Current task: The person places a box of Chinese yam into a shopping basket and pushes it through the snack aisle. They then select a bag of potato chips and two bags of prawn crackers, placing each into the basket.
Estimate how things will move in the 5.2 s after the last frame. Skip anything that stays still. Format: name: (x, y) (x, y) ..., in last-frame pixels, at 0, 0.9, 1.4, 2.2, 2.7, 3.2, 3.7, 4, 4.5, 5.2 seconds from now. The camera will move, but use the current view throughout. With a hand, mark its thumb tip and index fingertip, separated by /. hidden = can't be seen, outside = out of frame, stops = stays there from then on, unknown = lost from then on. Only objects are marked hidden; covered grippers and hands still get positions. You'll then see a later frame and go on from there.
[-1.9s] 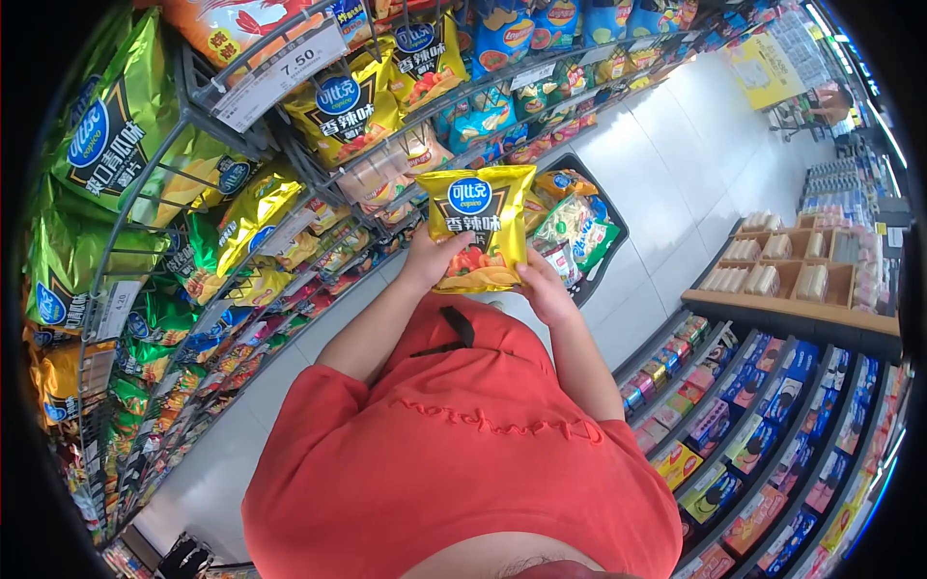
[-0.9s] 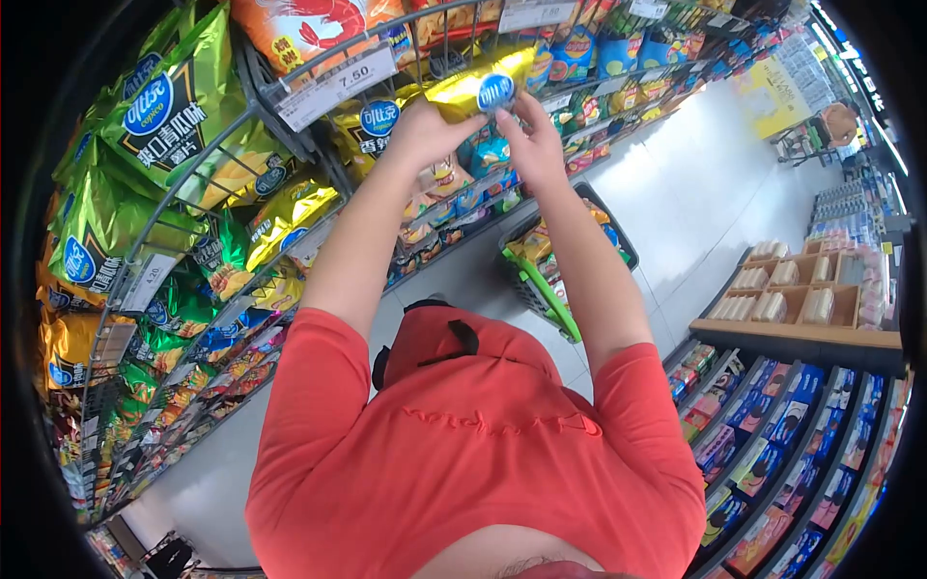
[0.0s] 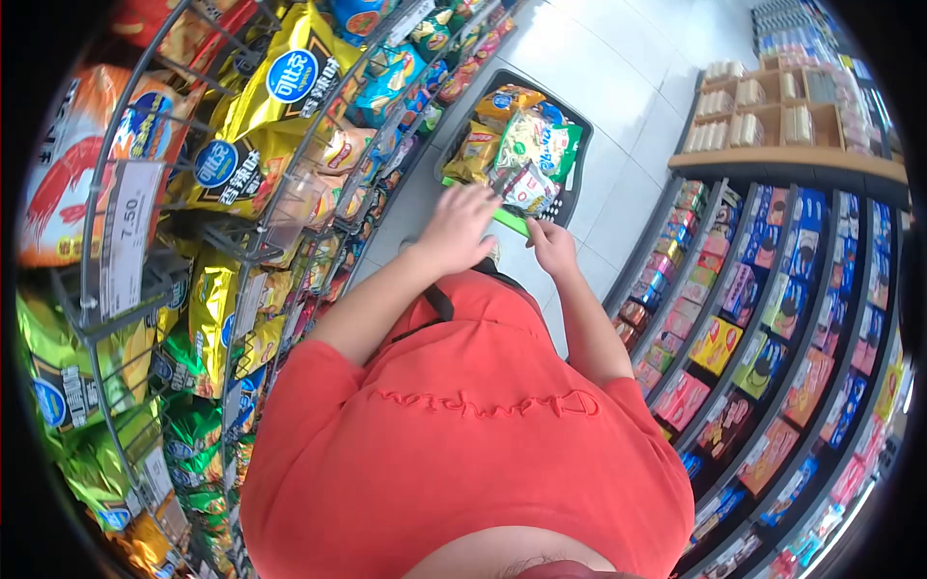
black shopping basket with green handle: (514, 156) (497, 200) (485, 237) (437, 309) (417, 332) (377, 364) (372, 418) (374, 462) (353, 487) (325, 514)
left hand: (491, 234)/(495, 201) (449, 280)/(443, 274) (421, 323)/(417, 321) (366, 374)/(366, 371) (374, 389)/(371, 383) (381, 405)/(382, 396) (374, 455)/(371, 444) (366, 482)/(361, 472) (358, 507)/(356, 500) (327, 525)/(326, 520)
right hand: (531, 222)/(530, 232) (469, 284)/(475, 297) (438, 345)/(445, 342) (382, 400)/(390, 392) (391, 401)/(396, 385) (390, 409)/(399, 398) (383, 456)/(390, 448) (374, 482)/(381, 475) (368, 506)/(374, 501) (332, 528)/(338, 523)

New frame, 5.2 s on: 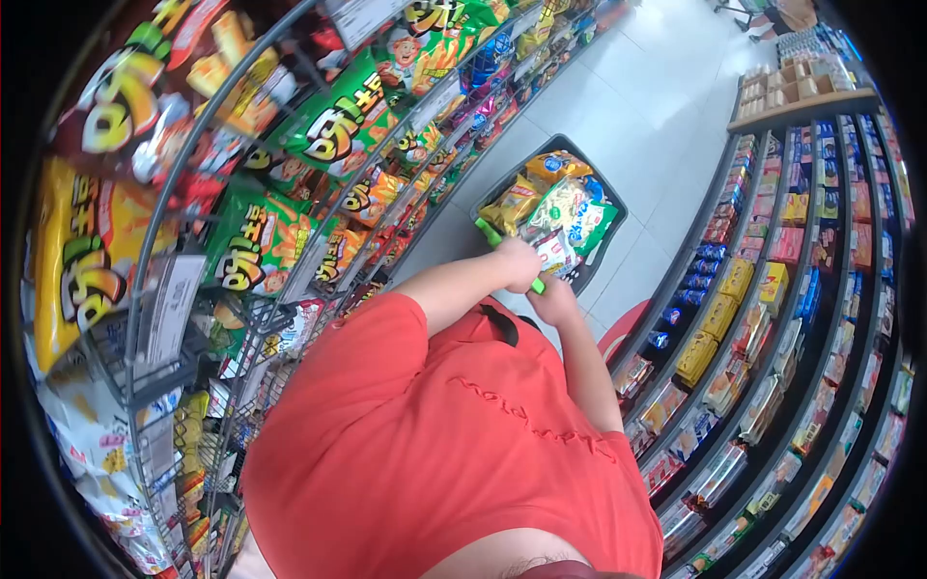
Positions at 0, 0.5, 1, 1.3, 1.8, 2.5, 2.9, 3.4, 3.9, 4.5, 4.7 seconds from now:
black shopping basket with green handle: (553, 217) (516, 266) (477, 322) (465, 348) (429, 400) (401, 442) (376, 456) (348, 466) (324, 463) (335, 443) (335, 443)
white and red snack bag: (552, 253) (552, 253) (552, 253) (552, 253) (552, 253) (552, 253) (552, 253) (552, 253) (552, 253) (329, 471) (341, 465)
left hand: (521, 282)/(517, 275) (478, 359)/(475, 349) (447, 428)/(443, 418) (428, 444)/(427, 435) (383, 484)/(383, 477) (374, 518)/(373, 511) (350, 526)/(351, 518) (322, 529)/(322, 522) (284, 519)/(284, 515) (287, 492)/(295, 485) (320, 469)/(333, 470)
right hand: (528, 290)/(534, 286) (487, 367)/(496, 358) (459, 429)/(467, 420) (439, 448)/(448, 439) (391, 489)/(399, 482) (381, 523)/(388, 516) (359, 531)/(365, 525) (329, 532)/(335, 528) (295, 523)/(298, 517) (332, 491)/(340, 481) (337, 471)/(344, 454)

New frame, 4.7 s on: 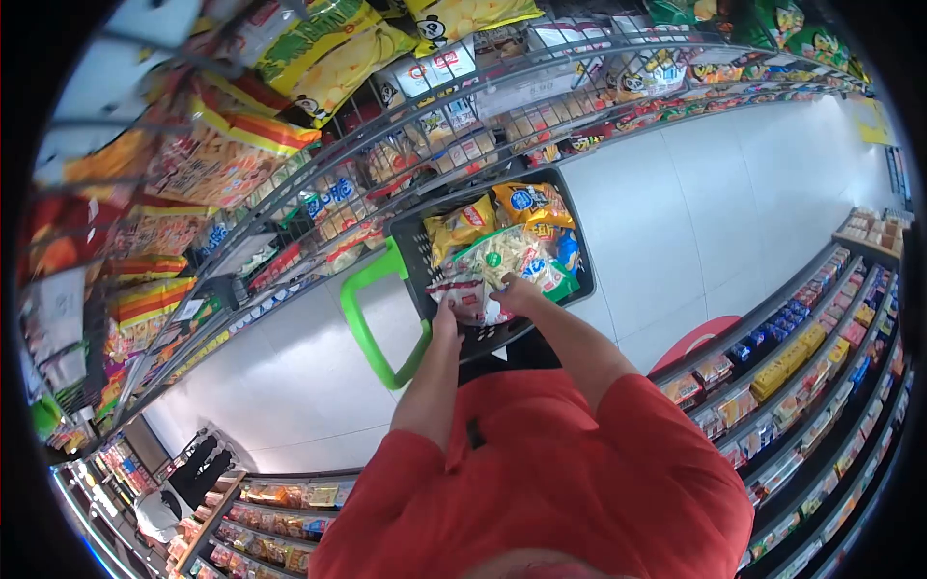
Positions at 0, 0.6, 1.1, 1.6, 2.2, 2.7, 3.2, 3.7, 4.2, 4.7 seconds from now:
white and red snack bag: (469, 300) (467, 291) (482, 222) (457, 140) (441, 129) stops
left hand: (441, 290)/(454, 303) (449, 290)/(454, 297) (472, 275)/(454, 256) (452, 171)/(433, 158) (381, 374)/(369, 363) (372, 294)/(363, 288) (364, 293)/(356, 282) (362, 293)/(357, 287) unknown
right hand: (488, 297)/(501, 281) (470, 299)/(474, 286) (508, 290)/(516, 246) (489, 133)/(507, 110) (560, 327)/(562, 313) (500, 332)/(505, 320) (395, 364)/(403, 345) (363, 360)/(378, 331) (362, 363)/(381, 337) (365, 363)/(382, 345)

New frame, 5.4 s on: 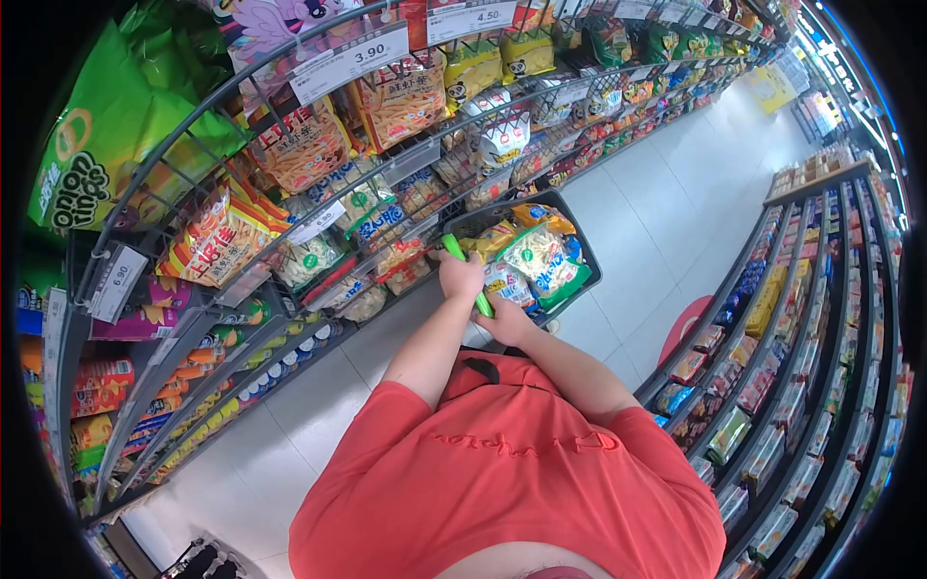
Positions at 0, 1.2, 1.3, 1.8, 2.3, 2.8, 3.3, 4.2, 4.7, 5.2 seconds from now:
black shopping basket with green handle: (521, 261) (517, 260) (518, 259) (518, 261) (522, 259) (536, 250) (546, 246) (536, 249) stops
left hand: (473, 251)/(451, 255) (471, 256)/(447, 260) (471, 257)/(447, 260) (472, 258)/(444, 260) (418, 152)/(394, 141) (407, 180)/(372, 178) (408, 180)/(370, 184) (402, 180)/(364, 180) stops
right hand: (473, 318)/(486, 308) (472, 324)/(480, 309) (473, 325)/(481, 309) (476, 323)/(484, 308) (480, 309)/(487, 303) (488, 311)/(494, 302) (490, 315)/(495, 304) (490, 313)/(487, 301) (512, 268)/(510, 266) (507, 124)/(523, 117)

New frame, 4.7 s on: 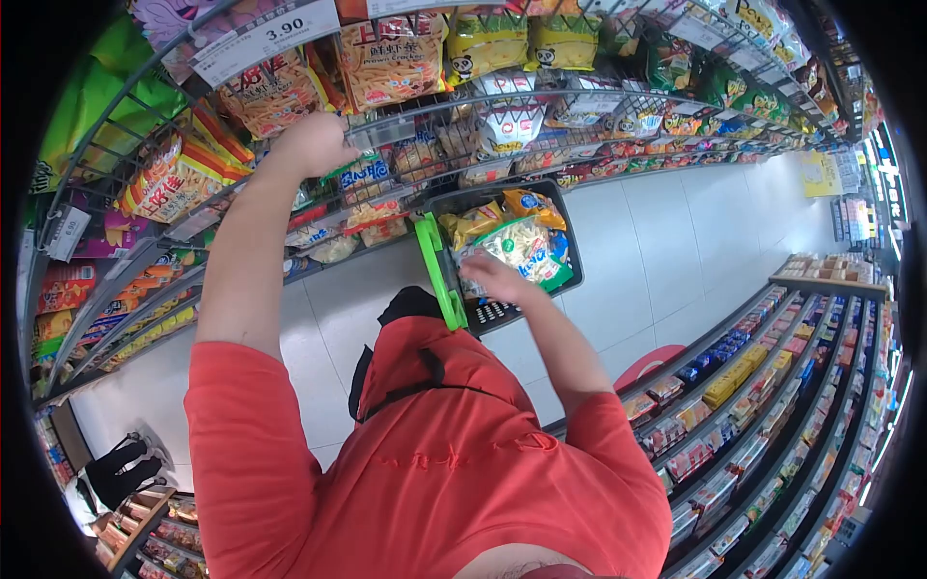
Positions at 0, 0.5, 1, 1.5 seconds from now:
white and red snack bag: (510, 124) (510, 126) (508, 128) (503, 147)
right hand: (464, 271)/(466, 266) (519, 113)/(542, 110) (525, 113)/(526, 121) (534, 146)/(529, 154)

